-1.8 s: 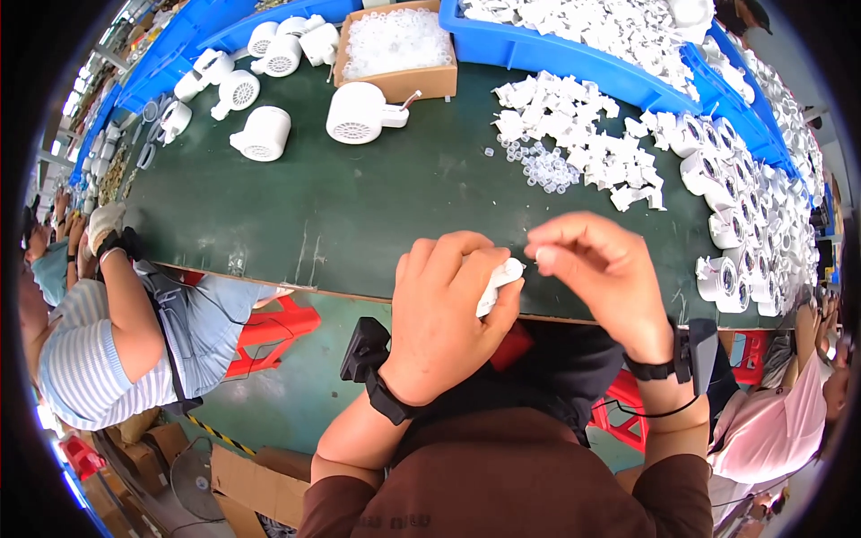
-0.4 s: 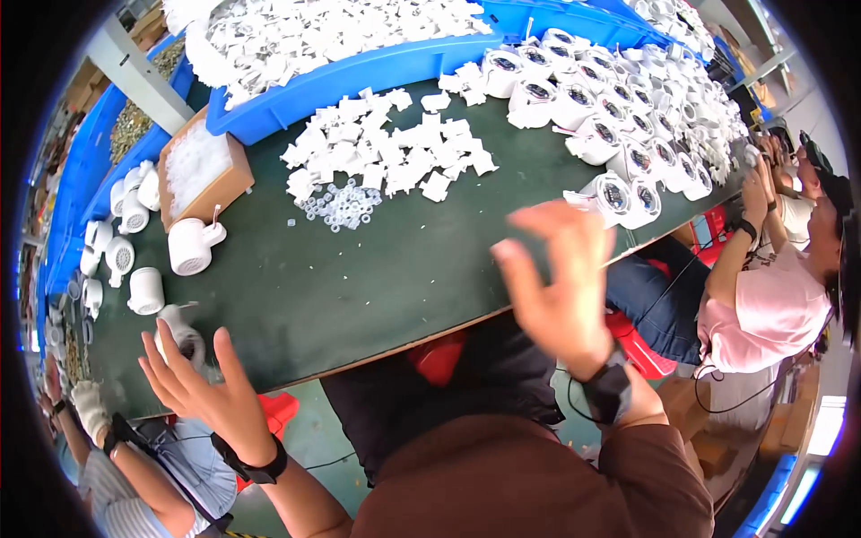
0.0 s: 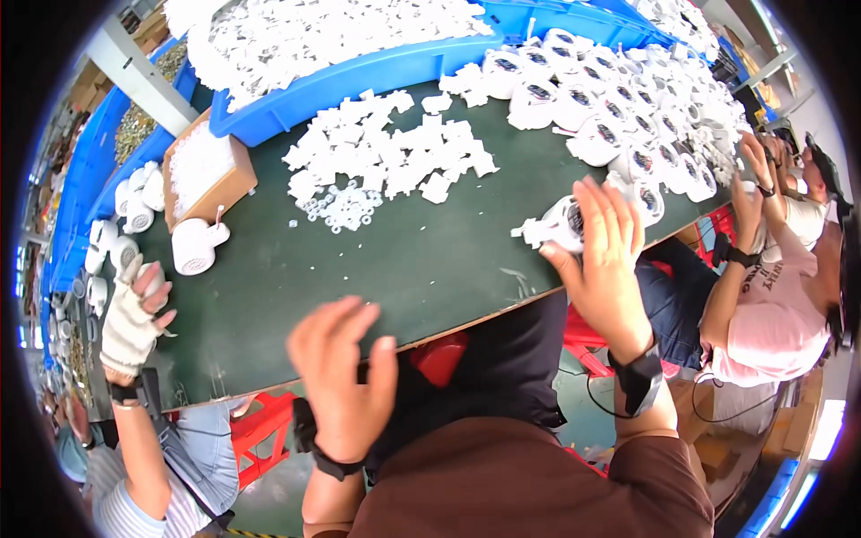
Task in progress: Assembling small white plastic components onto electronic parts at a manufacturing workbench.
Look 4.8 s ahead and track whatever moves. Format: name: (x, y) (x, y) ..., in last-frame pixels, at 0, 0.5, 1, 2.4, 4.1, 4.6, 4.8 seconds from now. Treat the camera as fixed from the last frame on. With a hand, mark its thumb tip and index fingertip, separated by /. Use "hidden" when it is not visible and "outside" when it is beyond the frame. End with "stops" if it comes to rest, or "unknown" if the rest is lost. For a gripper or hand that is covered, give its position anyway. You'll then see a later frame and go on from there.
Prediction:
white round housing with wire: (149, 347) (109, 342) stops
white round housing with wire: (565, 225) (343, 330) (354, 350) (369, 366) (358, 348) (369, 362) (374, 357)
small white plastic cover: hidden hidden hidden (355, 321) (322, 361) (335, 371) (340, 363)
small clear plastic ring: hidden hidden hidden hidden (320, 266) (349, 295) (343, 356)
left hand: (367, 347)/(359, 310) (334, 351)/(307, 313) (332, 357)/(332, 339) (341, 365)/(341, 352) (327, 374)/(314, 351) (341, 378)/(319, 366) (345, 373)/(328, 358)
right hand: (546, 249)/(579, 187) (376, 385)/(350, 328) (354, 360)/(345, 351) (372, 337)/(344, 301) (333, 270)/(326, 265) (355, 290)/(349, 279) (355, 357)/(339, 350)

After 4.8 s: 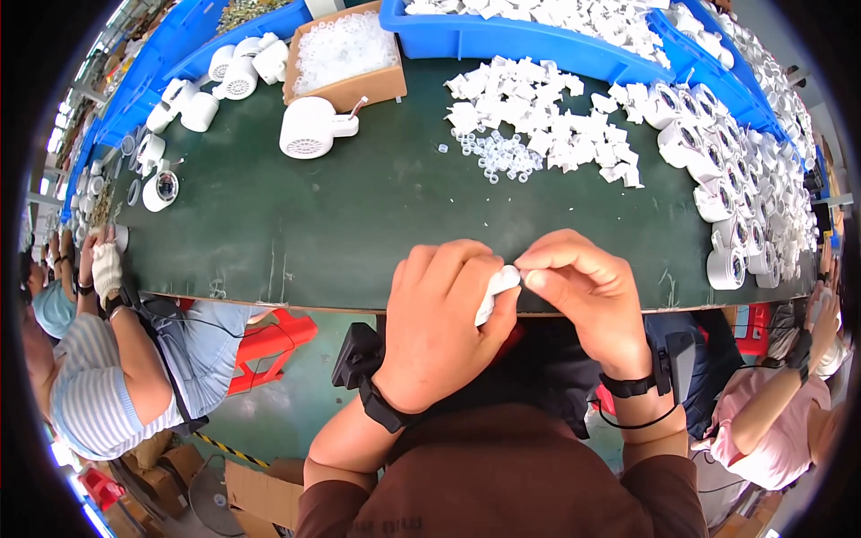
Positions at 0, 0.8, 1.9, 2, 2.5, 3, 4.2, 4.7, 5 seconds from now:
white round housing with wire: (490, 295) (481, 299) (214, 159) stops
white round housing with wire: (725, 269) (725, 269) (596, 243) (538, 259) (512, 286) (519, 285) (500, 285) (496, 282) (491, 286)
small white plastic cover: hidden hidden hidden hidden hidden hidden (532, 281) (511, 280) (505, 285)
left hand: (498, 292)/(498, 268) (496, 286)/(497, 272) (569, 281)/(561, 215) (547, 277)/(533, 217) (522, 289)/(520, 248) (518, 281)/(524, 265) (510, 278)/(512, 252) (501, 296)/(503, 257) (498, 298)/(498, 265)
right hand: (532, 275)/(522, 262) (518, 262)/(508, 258) (574, 278)/(623, 218) (539, 299)/(577, 235) (541, 289)/(541, 271) (541, 282)/(540, 271) (537, 306)/(534, 252) (508, 306)/(514, 259) (497, 309)/(513, 268)

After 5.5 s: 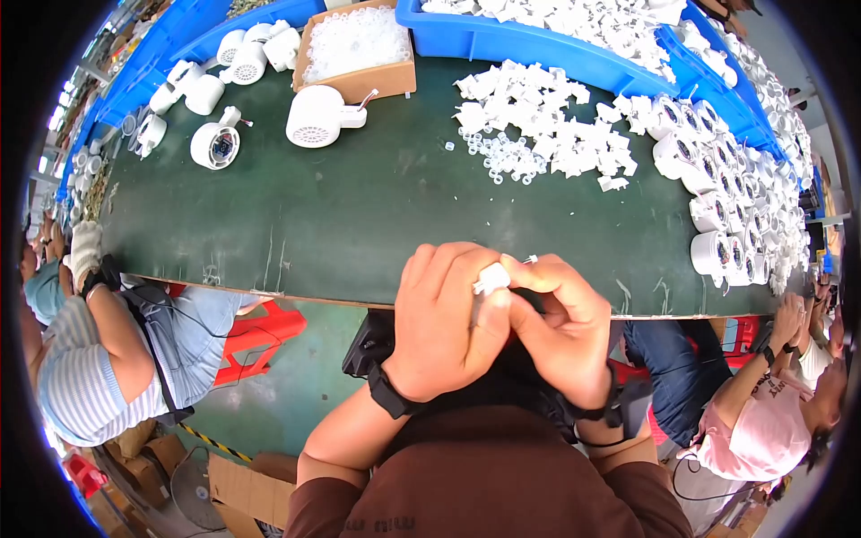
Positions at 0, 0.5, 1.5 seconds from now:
right hand: (502, 303)/(502, 266) (508, 183)/(508, 173) (499, 272)/(493, 259)

